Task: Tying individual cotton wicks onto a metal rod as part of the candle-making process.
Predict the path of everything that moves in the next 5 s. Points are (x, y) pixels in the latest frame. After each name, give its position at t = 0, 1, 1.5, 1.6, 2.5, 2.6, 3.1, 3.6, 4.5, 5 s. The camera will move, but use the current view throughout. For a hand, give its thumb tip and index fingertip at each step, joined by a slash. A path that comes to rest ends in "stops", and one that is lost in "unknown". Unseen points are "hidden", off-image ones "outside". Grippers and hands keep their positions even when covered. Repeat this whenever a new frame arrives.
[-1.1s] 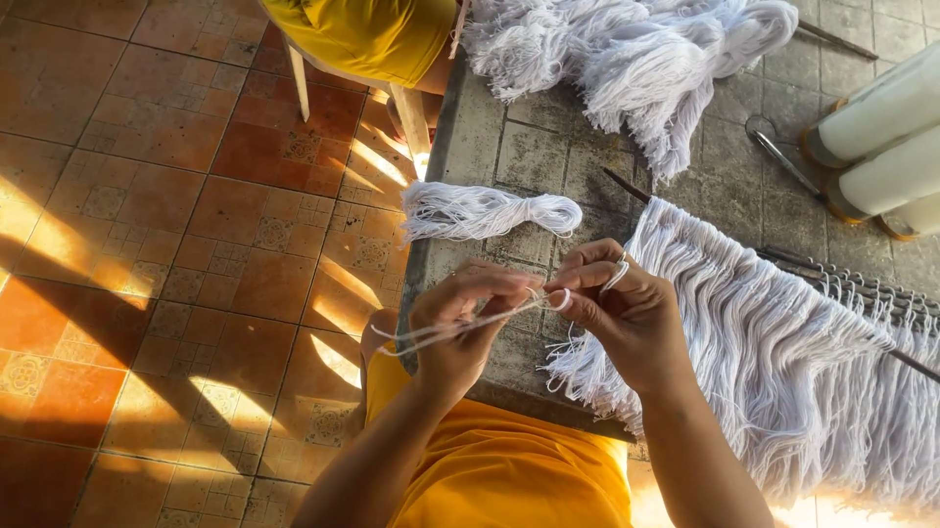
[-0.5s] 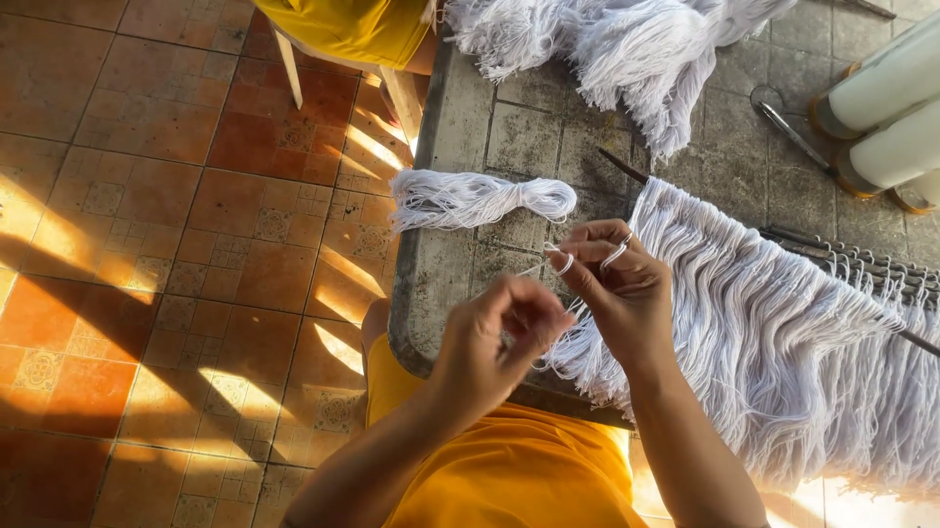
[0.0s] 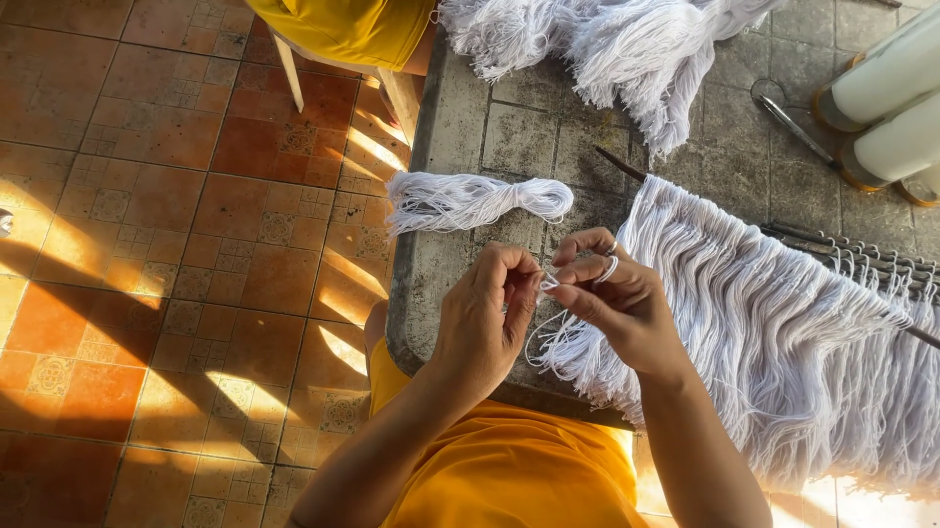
white cotton wick strand: (549, 282) (542, 284) (554, 290) (554, 292) (561, 272) (562, 275) (581, 278) (598, 281) (593, 225) (589, 224)
left hand: (536, 277)/(532, 276) (517, 271)/(522, 278) (541, 281)/(542, 285) (547, 279)/(542, 287) (546, 269)/(544, 273) (539, 269)/(538, 273) (588, 287)/(579, 266) (553, 300)/(560, 316) (503, 219)/(508, 214) (507, 221)/(509, 217)
right hand: (554, 290)/(553, 286) (566, 287)/(555, 300) (553, 297)/(548, 276) (545, 296)/(547, 285) (573, 275)/(572, 278) (587, 279)/(584, 285) (625, 251)/(557, 232) (678, 235)/(643, 229) (564, 228)/(563, 235) (555, 245)/(565, 248)

